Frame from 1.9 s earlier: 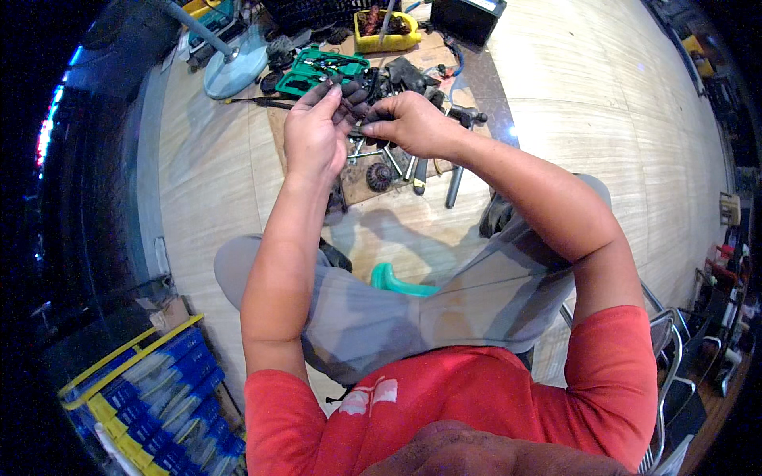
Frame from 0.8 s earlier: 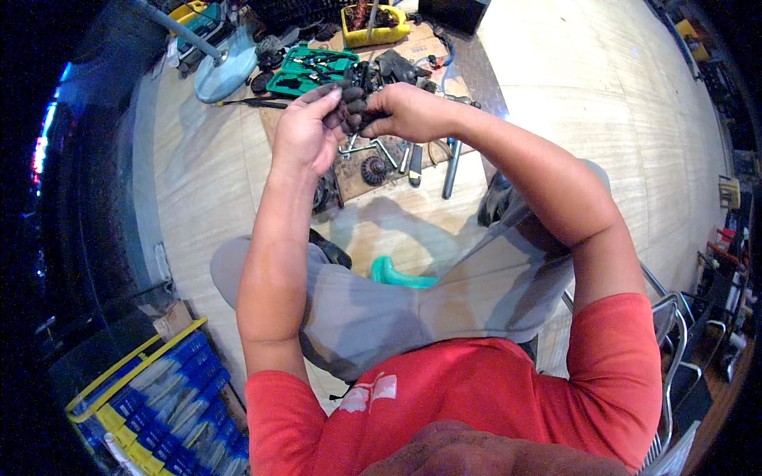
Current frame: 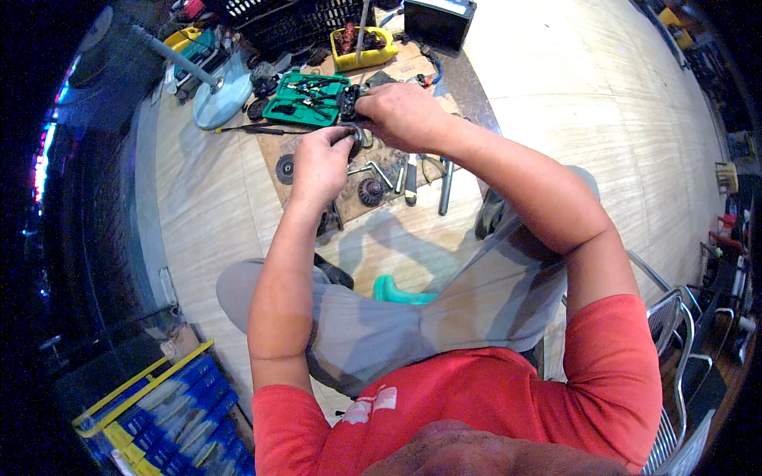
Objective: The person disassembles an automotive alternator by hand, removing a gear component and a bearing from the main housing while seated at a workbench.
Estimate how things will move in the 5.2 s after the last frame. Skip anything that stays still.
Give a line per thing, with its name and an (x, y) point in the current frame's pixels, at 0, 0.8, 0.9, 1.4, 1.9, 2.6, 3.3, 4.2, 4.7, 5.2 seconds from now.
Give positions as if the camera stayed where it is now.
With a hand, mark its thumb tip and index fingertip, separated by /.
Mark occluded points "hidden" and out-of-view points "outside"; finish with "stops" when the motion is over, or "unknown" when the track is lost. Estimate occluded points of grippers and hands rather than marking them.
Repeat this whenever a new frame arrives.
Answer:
small dark alternator part with wire lead: (356, 119) (343, 126) (342, 127) (358, 122) (350, 115) (354, 122) (350, 115) (359, 99) (357, 111) (370, 118)
left hand: (351, 137)/(351, 131) (330, 114)/(336, 107) (331, 115)/(336, 107) (350, 129)/(351, 118) (344, 125)/(341, 117) (346, 129)/(348, 118) (343, 124)/(334, 104) (345, 127)/(333, 104) (352, 133)/(342, 113) (362, 128)/(362, 121)
right hand: (372, 122)/(374, 117) (353, 132)/(356, 128) (353, 132)/(355, 129) (362, 127)/(364, 113) (360, 121)/(360, 111) (357, 131)/(356, 121) (359, 116)/(363, 112) (370, 99)/(376, 101) (366, 108)/(371, 113) (371, 109)/(375, 111)

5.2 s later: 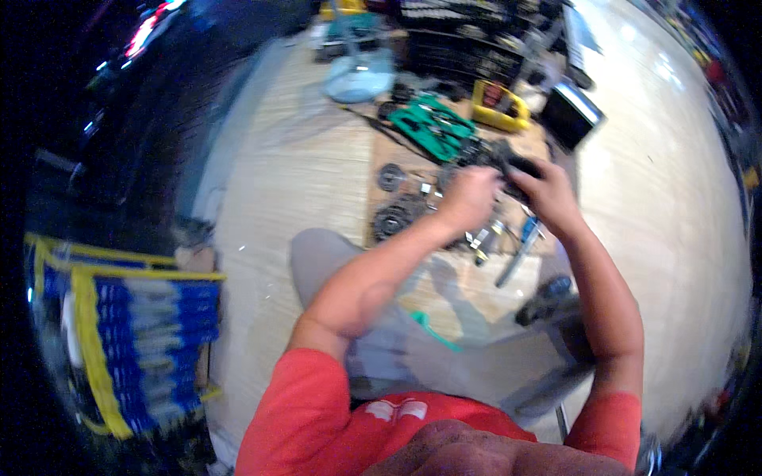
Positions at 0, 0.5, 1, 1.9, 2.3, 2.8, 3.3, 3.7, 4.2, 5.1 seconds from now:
small dark alternator part with wire lead: (504, 178) (508, 174) (507, 175) (511, 174) (510, 170) (521, 164) (514, 170) (515, 170) (515, 175) (495, 171)
left hand: (495, 183)/(495, 177) (504, 181)/(500, 181) (503, 184)/(502, 178) (502, 184)/(494, 187) (500, 181)/(491, 183) (491, 186)/(485, 186) (496, 190)/(488, 190) (500, 190)/(492, 190) (502, 194)/(492, 194) (484, 179)/(483, 168)
right hand: (510, 172)/(509, 175) (513, 170)/(512, 176) (513, 170)/(514, 179) (518, 166)/(520, 170) (521, 162)/(522, 167) (533, 156)/(532, 158) (524, 162)/(523, 169) (526, 161)/(524, 169) (525, 165)/(525, 170) (504, 181)/(506, 177)

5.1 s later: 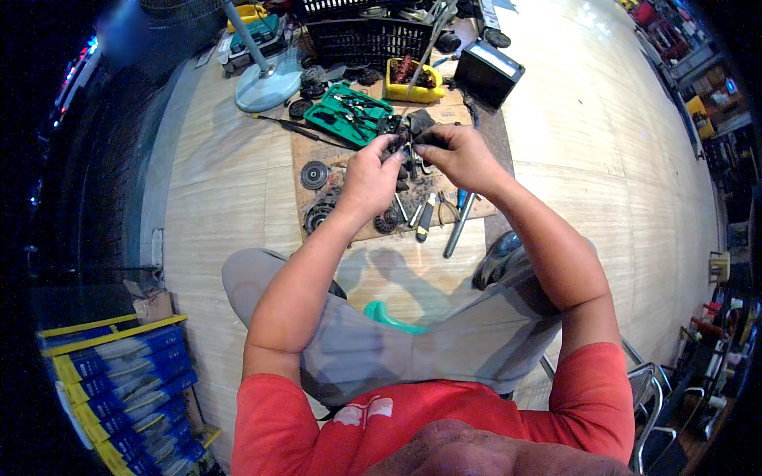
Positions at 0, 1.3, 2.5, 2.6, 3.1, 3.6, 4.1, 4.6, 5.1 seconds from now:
small dark alternator part with wire lead: (410, 145) (411, 152) (410, 153) (410, 154) (413, 156) (409, 156) (426, 168) (406, 150) (410, 155)
left hand: (400, 155)/(398, 145) (407, 159)/(406, 153) (406, 162)/(403, 160) (407, 164)/(404, 163) (407, 164)/(407, 160) (400, 158)/(399, 156) (418, 179)/(417, 172) (400, 154)/(398, 152) (407, 165)/(404, 162)
right hand: (421, 152)/(423, 148) (419, 158)/(424, 151) (416, 157)/(424, 155) (417, 159)/(425, 157) (421, 157)/(428, 154) (417, 163)/(428, 159) (429, 164)/(435, 159) (414, 156)/(420, 154) (415, 155)/(420, 157)

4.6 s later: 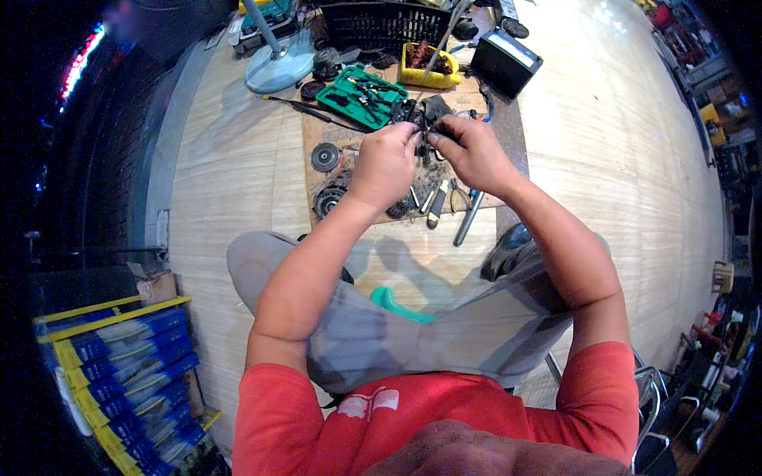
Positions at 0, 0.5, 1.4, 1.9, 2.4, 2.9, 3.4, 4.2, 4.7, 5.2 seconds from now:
small dark alternator part with wire lead: (425, 134) (429, 140) (433, 138) (434, 136) (437, 138) (434, 136) (438, 132) (443, 136) stops
left hand: (419, 138)/(417, 135) (425, 149)/(422, 146) (432, 145)/(430, 144) (434, 143)/(431, 139) (432, 144)/(441, 148) (431, 149)/(426, 146) (432, 141)/(445, 145) (433, 148)/(447, 146) stops
right hand: (434, 140)/(440, 139) (434, 140)/(439, 142) (438, 136)/(442, 145) (437, 132)/(438, 139) (438, 130)/(436, 133) (438, 132)/(441, 139) (442, 125)/(437, 126) (445, 122)/(439, 126) stops

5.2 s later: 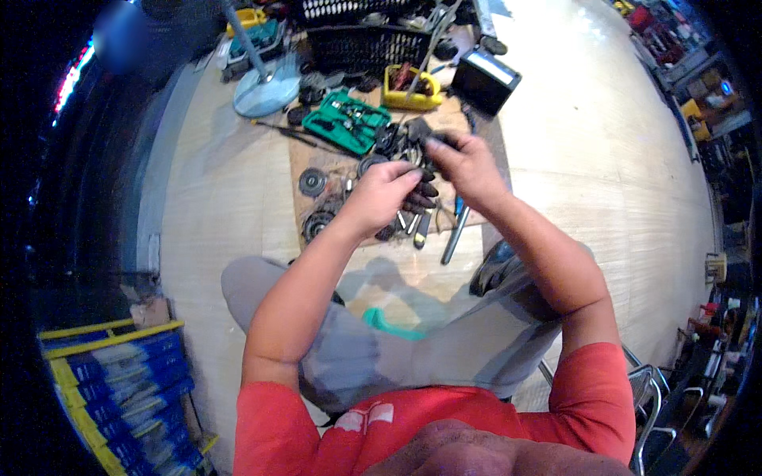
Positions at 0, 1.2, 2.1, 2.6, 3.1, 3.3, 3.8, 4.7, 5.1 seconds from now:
left hand: (420, 172)/(427, 174) (412, 173)/(415, 176) (413, 167)/(422, 169) (413, 174)/(407, 174) (415, 169)/(420, 173) (415, 172)/(415, 177) (416, 173)/(418, 177) (415, 175)/(410, 175) (418, 172)/(426, 178)
right hand: (428, 146)/(423, 149) (419, 156)/(419, 156) (423, 153)/(419, 156) (418, 162)/(417, 161) (422, 157)/(418, 160) (421, 161)/(422, 161) (423, 159)/(424, 160) stops

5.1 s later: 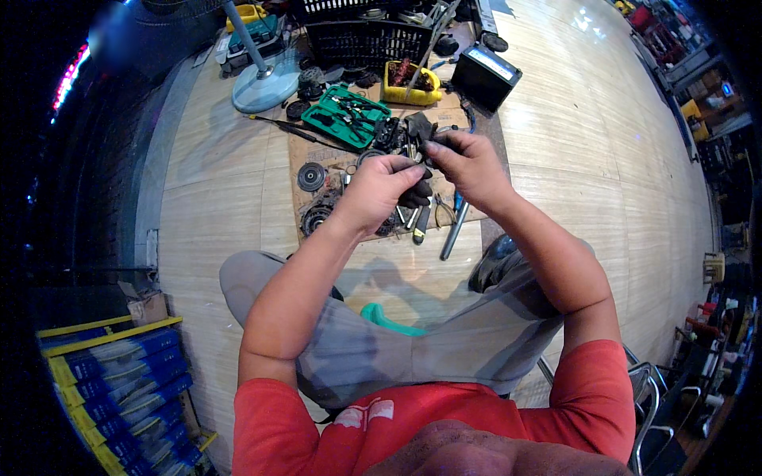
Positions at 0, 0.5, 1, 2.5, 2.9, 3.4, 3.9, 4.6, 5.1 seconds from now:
small dark alternator part with wire lead: (424, 158) (422, 158) (408, 170) (405, 176) (406, 173) stops
left hand: (419, 167)/(427, 172) (421, 164)/(424, 158) (402, 155)/(407, 152) (402, 150)/(400, 155) (407, 149)/(414, 151) (415, 154)/(418, 153) (414, 156)/(412, 157) (417, 155)/(420, 153) (412, 158)/(409, 159)
right hand: (428, 149)/(425, 153) (425, 161)/(424, 166) (411, 179)/(410, 183) stops

